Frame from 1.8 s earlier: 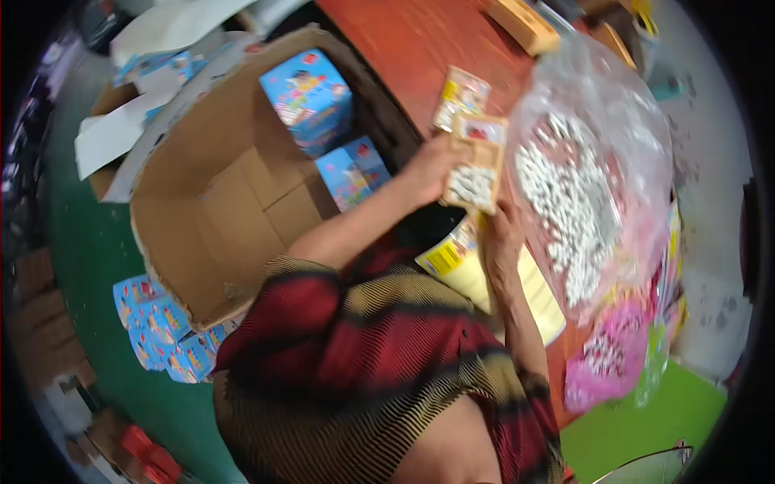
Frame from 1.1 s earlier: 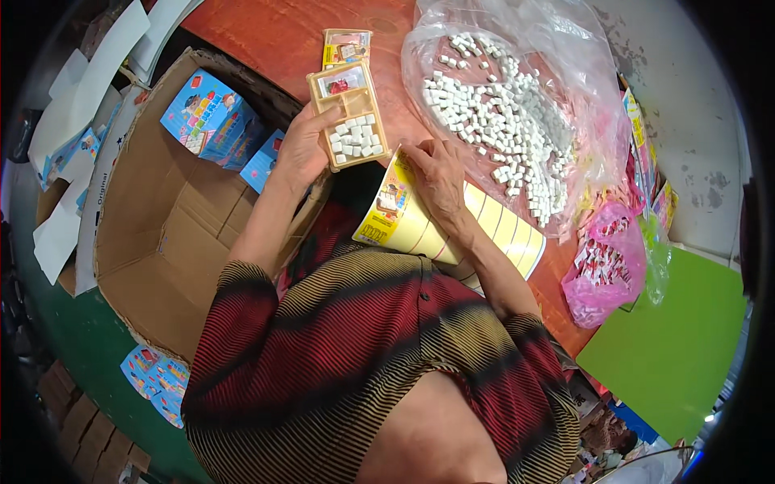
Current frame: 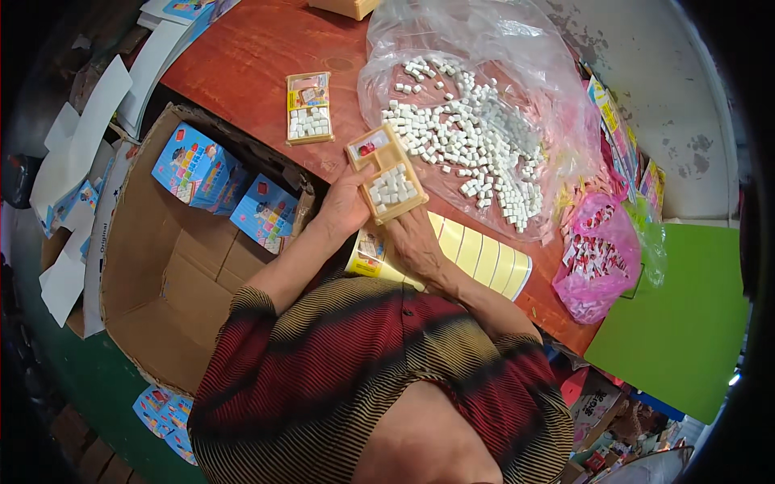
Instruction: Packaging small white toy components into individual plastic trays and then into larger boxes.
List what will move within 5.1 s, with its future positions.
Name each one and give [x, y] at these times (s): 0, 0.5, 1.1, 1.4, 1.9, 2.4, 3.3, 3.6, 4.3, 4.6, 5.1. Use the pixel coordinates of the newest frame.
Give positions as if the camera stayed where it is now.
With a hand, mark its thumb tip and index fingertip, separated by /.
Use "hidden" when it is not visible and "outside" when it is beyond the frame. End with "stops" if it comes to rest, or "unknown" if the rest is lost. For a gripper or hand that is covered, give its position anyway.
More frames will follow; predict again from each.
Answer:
orange toy tray with white pieces and a red packet: [385, 173] [379, 164] [413, 165] [416, 164] [411, 159] [452, 153] [401, 155] [359, 123] [313, 109] stops
yellow printed label sticker: [369, 250] [481, 268] [402, 155] [404, 162] [397, 167] [434, 138] [402, 159] [364, 116] hidden hidden hidden
clear plastic tray cover: [513, 126] [513, 126] [513, 126] [513, 126] [513, 126] [513, 126] [513, 126] [513, 126] [501, 120] [509, 109] [424, 99]
left hand: [375, 165]/[381, 148] [376, 160]/[376, 142] [401, 156]/[407, 141] [397, 152]/[409, 145] [389, 153]/[395, 137] [380, 138]/[371, 125] [391, 163]/[394, 156] [355, 111]/[362, 110] [313, 92]/[294, 70] [347, 111]/[344, 84] [420, 102]/[421, 99]
right hand: [390, 230]/[385, 205] [546, 229]/[540, 220] [456, 134]/[458, 131] [452, 138]/[458, 134] [428, 161]/[430, 150] [461, 154]/[450, 151] [402, 166]/[400, 147] [390, 156]/[408, 121] [514, 144]/[514, 143] [512, 135]/[513, 134] [417, 153]/[434, 137]

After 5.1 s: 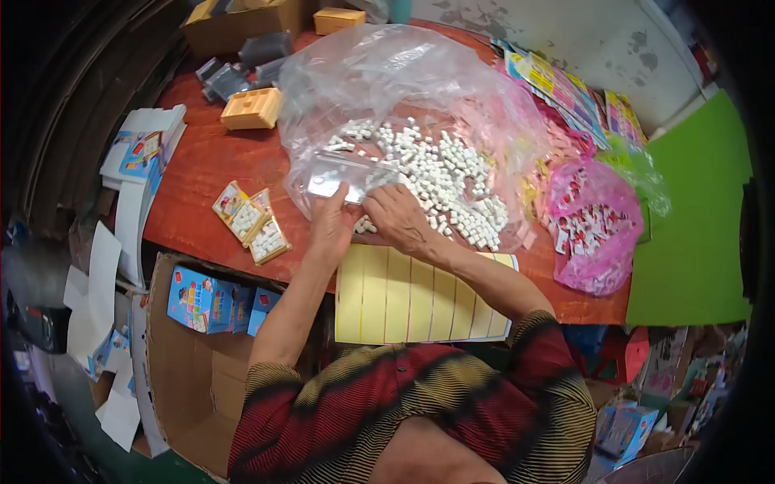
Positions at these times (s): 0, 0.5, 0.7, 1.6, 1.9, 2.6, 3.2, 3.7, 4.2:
stack of sticker sheets with yellow backing: [423, 295] [423, 295] [423, 295] [431, 294] [439, 300] [506, 324] [583, 158] [580, 130] [577, 137]
clear plastic tray cover: [351, 179] [274, 133] [258, 111] hidden hidden hidden hidden hidden hidden
left hand: [350, 183]/[353, 177] [271, 140]/[269, 133] [254, 117]/[252, 110] [355, 266]/[337, 229] [347, 265]/[344, 248] [367, 334]/[377, 334] [356, 274]/[361, 265] [320, 180]/[301, 156] [313, 115]/[286, 103]
right hand: [369, 227]/[375, 207] [466, 221]/[464, 214] [482, 238]/[482, 232] [507, 308]/[542, 285] [515, 310]/[526, 291] [575, 339]/[582, 336] [625, 262]/[625, 248] [574, 173]/[590, 165] [509, 130]/[533, 121]

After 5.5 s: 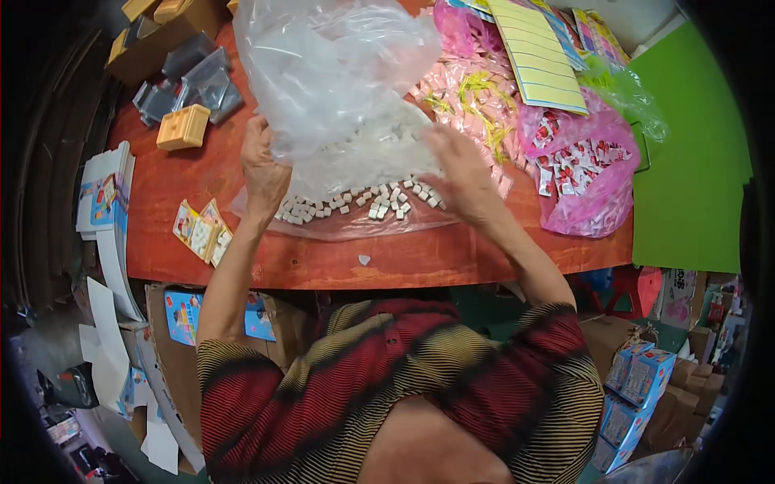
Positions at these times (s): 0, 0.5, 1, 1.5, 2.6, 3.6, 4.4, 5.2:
large clear plastic bag of white pieces: [345, 121] [344, 136] [341, 141] [323, 139] [329, 119] [338, 107] [331, 97] [316, 116]
left hand: [304, 144]/[298, 121] [306, 188]/[290, 157] [341, 224]/[320, 183] [328, 208]/[329, 189] [289, 224]/[281, 206] [302, 189]/[299, 175] [326, 179]/[323, 165] [314, 163]/[314, 145]
right hand: [428, 179]/[428, 142] [477, 175]/[487, 179] [443, 102]/[428, 102] [419, 109]/[420, 104] [382, 103]/[373, 92] [390, 167]/[379, 162] [370, 96]/[383, 65] [322, 167]/[312, 163]

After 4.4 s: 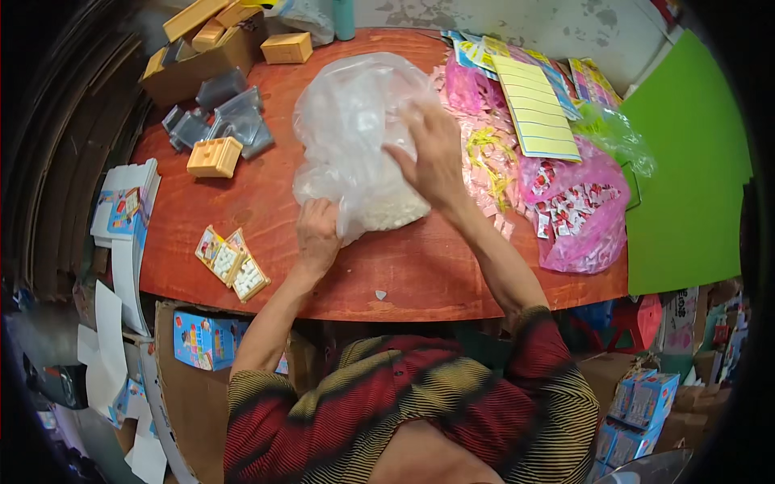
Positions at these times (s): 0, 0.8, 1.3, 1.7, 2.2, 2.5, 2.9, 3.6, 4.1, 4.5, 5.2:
large clear plastic bag of white pieces: [363, 145] [344, 164] [207, 175] [157, 187] [172, 203] [146, 216] [166, 198] [172, 184] [183, 173] stops
pile of small pink packets and yellow ties: [487, 157] [487, 157] [470, 139] [476, 152] [474, 167] [457, 172] [472, 179] [483, 158] [483, 155] [481, 183] [491, 176]
left hand: [350, 218]/[348, 206] [341, 203]/[341, 187] [166, 231]/[159, 212] [125, 209]/[117, 201] [141, 214]/[129, 206] [124, 233]/[118, 224] [139, 212]/[129, 199] [119, 190]/[112, 183] [343, 129]/[327, 113] [441, 128]/[420, 112] [455, 102]/[453, 98]
right hand: [395, 147]/[408, 120] [348, 208]/[339, 203] [374, 108]/[374, 93] [415, 128]/[415, 124] [440, 113]/[445, 111] [415, 91]/[421, 85] [443, 128]/[446, 130] [412, 172]/[411, 165] [469, 176]/[468, 169] [468, 107]/[479, 94] [516, 80]/[511, 83]

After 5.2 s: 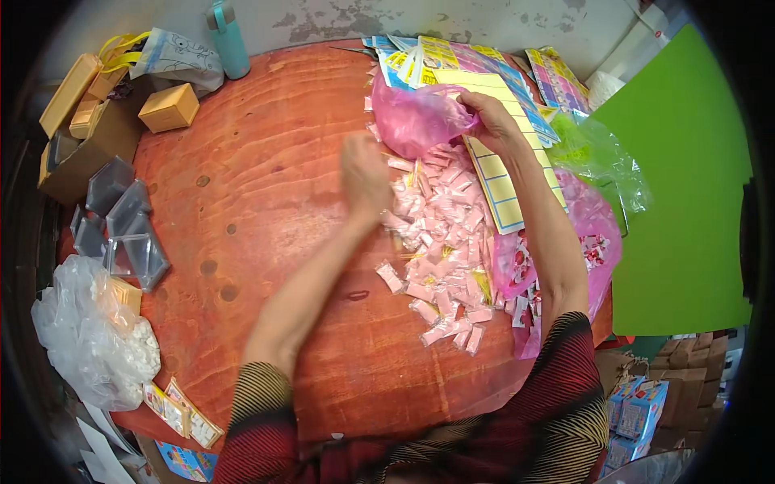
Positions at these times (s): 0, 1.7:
small pink plastic bag: [418, 117] [447, 138]
left hand: [380, 147]/[377, 140] [409, 347]/[386, 314]
right hand: [463, 95]/[455, 100] [545, 260]/[556, 248]

